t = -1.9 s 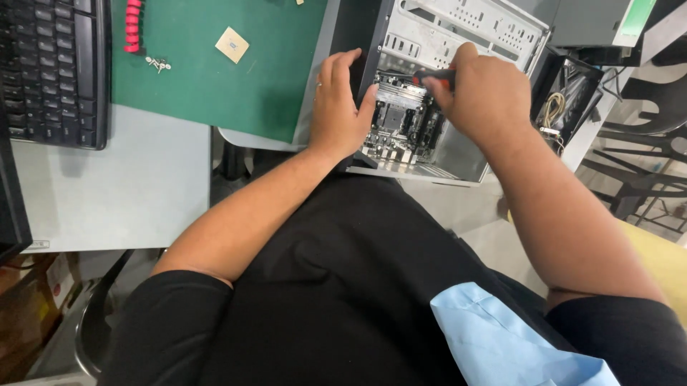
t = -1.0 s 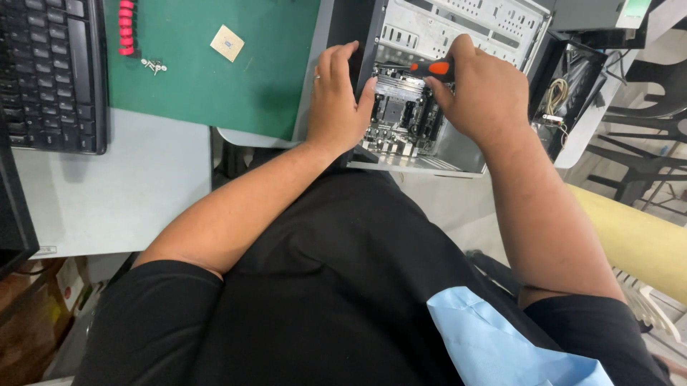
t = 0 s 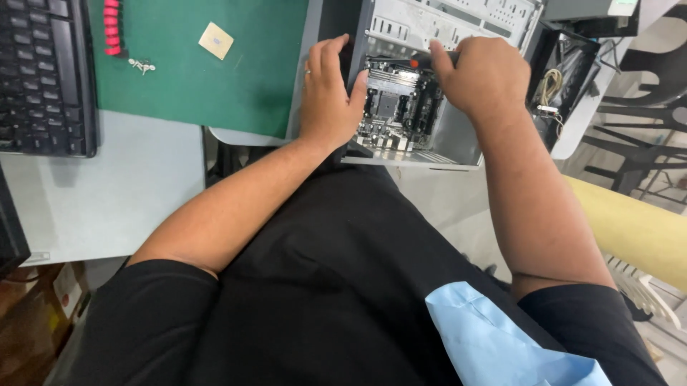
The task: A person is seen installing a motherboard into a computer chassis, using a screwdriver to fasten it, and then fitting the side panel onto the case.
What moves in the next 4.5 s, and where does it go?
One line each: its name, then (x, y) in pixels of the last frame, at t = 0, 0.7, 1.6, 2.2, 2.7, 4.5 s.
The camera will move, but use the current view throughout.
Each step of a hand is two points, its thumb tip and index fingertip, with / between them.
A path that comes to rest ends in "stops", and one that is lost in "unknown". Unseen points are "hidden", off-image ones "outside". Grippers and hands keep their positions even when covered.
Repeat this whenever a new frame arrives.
orange and black screwdriver: (419, 63) (421, 66) (571, 128) (495, 101) (481, 94) hidden
left hand: (363, 72)/(346, 39) (363, 73)/(347, 40) (380, 57)/(371, 62) (362, 46)/(342, 55) (422, 122)/(401, 118) (423, 120)/(427, 119)
right hand: (435, 44)/(463, 80) (421, 52)/(450, 74) (564, 150)/(535, 157) (489, 120)/(471, 127) (480, 119)/(467, 133) (549, 15)/outside

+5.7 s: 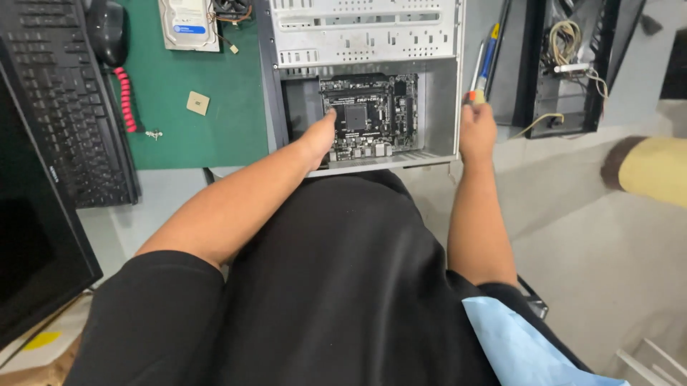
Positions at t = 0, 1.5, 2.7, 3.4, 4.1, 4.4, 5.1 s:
orange and black screwdriver: (474, 88) (340, 159) (320, 152) (328, 147) (334, 149) (324, 155) (330, 158)
left hand: (334, 108)/(330, 122) (315, 105)/(317, 107) (312, 156)/(322, 149) (325, 166)/(330, 147) (331, 164)/(326, 153) (317, 164)/(337, 152) (331, 163)/(326, 151)
right hand: (468, 109)/(469, 113) (344, 156)/(350, 153) (321, 158)/(340, 146) (320, 156)/(356, 164) (326, 148)/(370, 173) (334, 160)/(359, 157) (334, 133)/(369, 163)

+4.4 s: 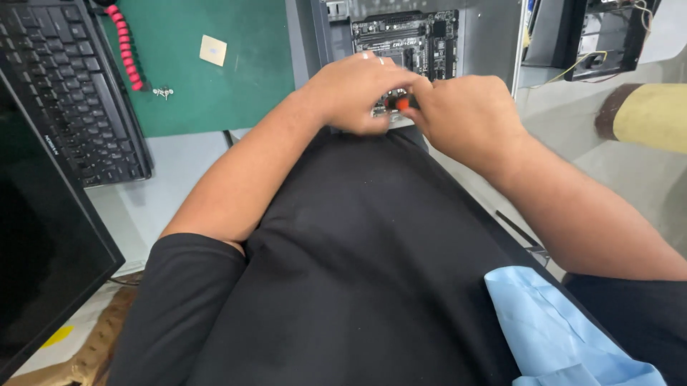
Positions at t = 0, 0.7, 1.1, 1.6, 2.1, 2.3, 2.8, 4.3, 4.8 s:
orange and black screwdriver: (398, 104) (401, 107) (399, 97) (395, 98) (399, 94) (407, 93) (401, 98) (493, 75) (488, 77)
left hand: (387, 116)/(411, 100) (399, 115)/(393, 101) (394, 105)/(392, 97) (383, 106)/(404, 96) (383, 113)/(397, 97) (391, 108)/(385, 99) (401, 111)/(411, 94) (411, 73)/(402, 76) (413, 69)/(402, 72)
right hand: (406, 110)/(433, 105) (405, 78)/(440, 112) (404, 107)/(428, 97) (401, 79)/(438, 119) (400, 102)/(425, 95) (390, 99)/(434, 98) (397, 107)/(433, 103) (502, 81)/(519, 72) (496, 85)/(511, 76)

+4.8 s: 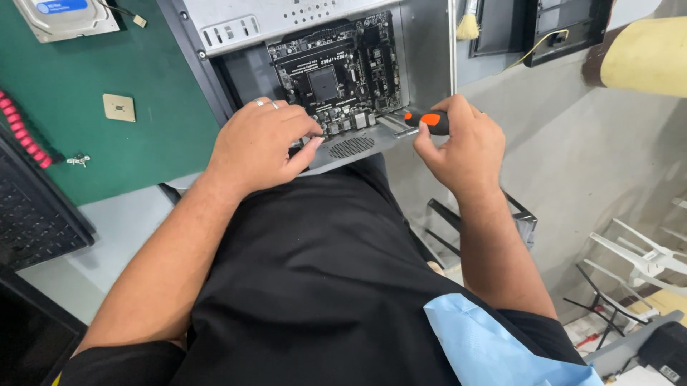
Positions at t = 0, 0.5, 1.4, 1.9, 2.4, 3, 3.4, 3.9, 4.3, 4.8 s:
orange and black screwdriver: (413, 118) (415, 119) (431, 137) (441, 147) (445, 153) (444, 151) (439, 149) (440, 149) (447, 149) (442, 155)
left hand: (320, 139)/(312, 139) (323, 145)/(313, 143) (430, 149)/(414, 127) (442, 151)/(425, 130) (436, 152)/(422, 133) (430, 153)/(419, 135) (451, 158)/(436, 135) (444, 155)/(435, 144) (450, 159)/(437, 137) (446, 157)/(429, 138)
right hand: (422, 127)/(437, 116) (428, 128)/(450, 114) (433, 138)/(451, 152) (445, 166)/(445, 136) (448, 174)/(452, 141) (443, 172)/(439, 137) (440, 167)/(444, 133) (441, 167)/(445, 135) (440, 171)/(448, 134) (453, 167)/(450, 134)

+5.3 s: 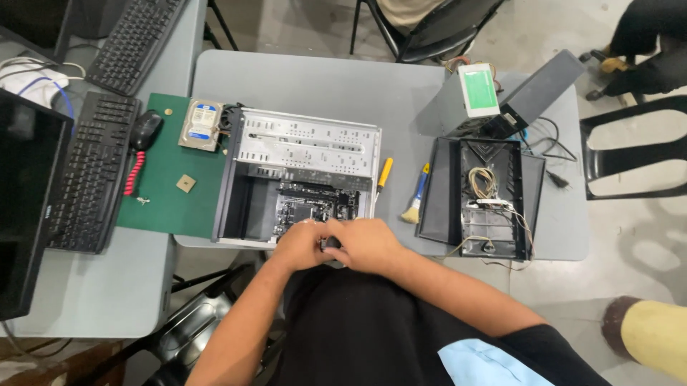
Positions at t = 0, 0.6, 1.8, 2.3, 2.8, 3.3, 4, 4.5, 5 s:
orange and black screwdriver: (328, 242) (330, 247) (449, 228) (436, 231) (390, 198) (263, 197) (222, 206) (246, 208) (237, 212)
left hand: (335, 253)/(334, 244) (337, 258)/(336, 244) (347, 246)/(337, 247) (347, 250)/(338, 244) (249, 195)/(257, 190) (148, 223)/(150, 221) (180, 195)/(169, 185) (194, 195)/(179, 186) (187, 194)/(177, 185)
right hand: (329, 250)/(334, 234) (333, 259)/(339, 240) (486, 213)/(467, 218) (484, 228)/(461, 226) (438, 202)/(416, 200) (302, 202)/(296, 193) (257, 214)/(262, 209) (280, 224)/(283, 217) (271, 223)/(274, 218)

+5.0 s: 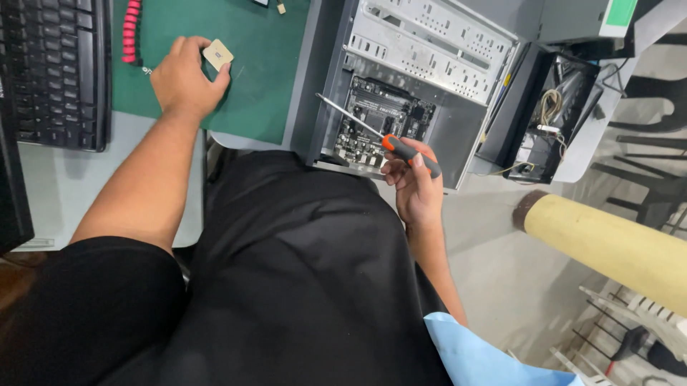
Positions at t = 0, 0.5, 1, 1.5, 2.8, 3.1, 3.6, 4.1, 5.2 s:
orange and black screwdriver: (386, 140) (385, 137) (410, 129) (551, 134) (513, 114) (513, 114) hidden hidden hidden
square CPU chip: (218, 55) (228, 66) (301, 54) (386, 62) (416, 100) (450, 82) (462, 126) (469, 129) (401, 127)
left hand: (224, 67)/(208, 49) (233, 75)/(220, 62) (293, 57)/(296, 59) (385, 76)/(383, 58) (417, 112)/(413, 105) (445, 85)/(448, 90) (452, 120)/(476, 129) (450, 117)/(477, 131) (360, 118)/(366, 121)
right hand: (418, 157)/(405, 142) (414, 149)/(402, 138) (440, 147)/(428, 133) (532, 155)/(541, 145) (575, 300)/(558, 301) (556, 274)/(546, 269) (484, 162)/(518, 121) (470, 147)/(503, 114) (394, 138)/(404, 119)

